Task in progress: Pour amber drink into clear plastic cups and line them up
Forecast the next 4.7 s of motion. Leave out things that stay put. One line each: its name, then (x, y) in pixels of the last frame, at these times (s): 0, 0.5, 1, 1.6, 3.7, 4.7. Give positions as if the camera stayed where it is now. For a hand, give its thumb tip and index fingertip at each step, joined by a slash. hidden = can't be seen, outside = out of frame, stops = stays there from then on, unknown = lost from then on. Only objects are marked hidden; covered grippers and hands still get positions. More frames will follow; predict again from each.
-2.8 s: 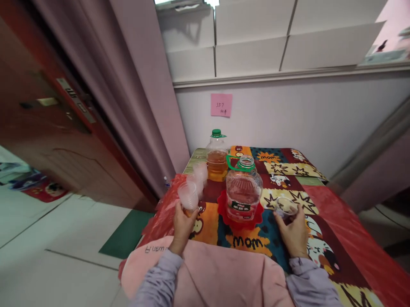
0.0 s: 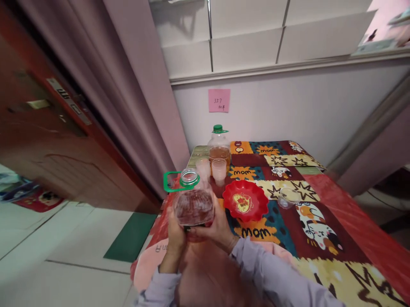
red scalloped bowl: (245, 201) (244, 198) (245, 199) (251, 199) stops
clear plastic cup: (286, 199) (286, 199) (286, 199) (290, 190) (253, 194) (253, 194)
right hand: (183, 237)/(206, 184) (244, 203)/(247, 191) (260, 204)/(266, 206) (280, 195)/(288, 182) (288, 193)/(289, 190) (298, 162)/(278, 190)

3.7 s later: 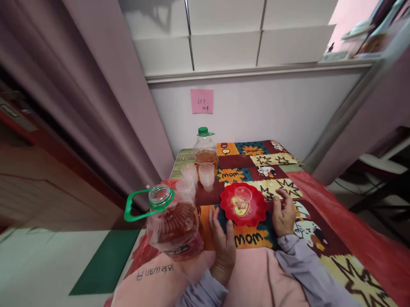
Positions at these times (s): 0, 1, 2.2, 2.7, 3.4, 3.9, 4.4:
pink cloth with lettering: (240, 278) (240, 278) (219, 286) (249, 292) (237, 280) (244, 290) (243, 288)
left hand: (228, 221)/(219, 210) (246, 170)/(255, 204) outside/(276, 280) outside/(290, 295) (268, 283)/(277, 263) outside/(283, 286) (170, 267)/(130, 255)
right hand: (278, 195)/(277, 191) (290, 167)/(271, 196) outside/(298, 295) unknown

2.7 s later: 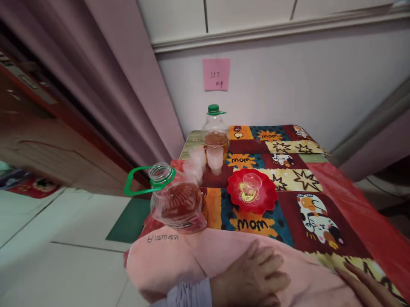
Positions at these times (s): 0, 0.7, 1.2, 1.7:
pink cloth with lettering: (243, 269) (234, 258) (239, 267) (236, 274)
left hand: outside/(284, 279) (264, 264)/(276, 250) outside/(279, 271) (170, 239)/(135, 224)

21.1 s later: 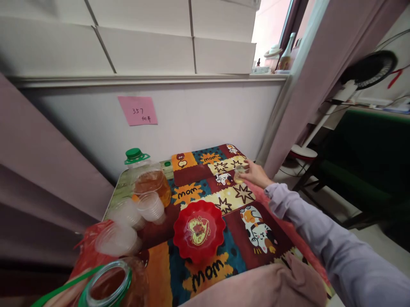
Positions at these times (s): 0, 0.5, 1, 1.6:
clear plastic cup: (241, 171) (246, 167) (244, 170) (222, 193)
right hand: (237, 175)/(241, 163) (242, 166)/(251, 156) (241, 166)/(250, 158) (146, 241)/(143, 244)

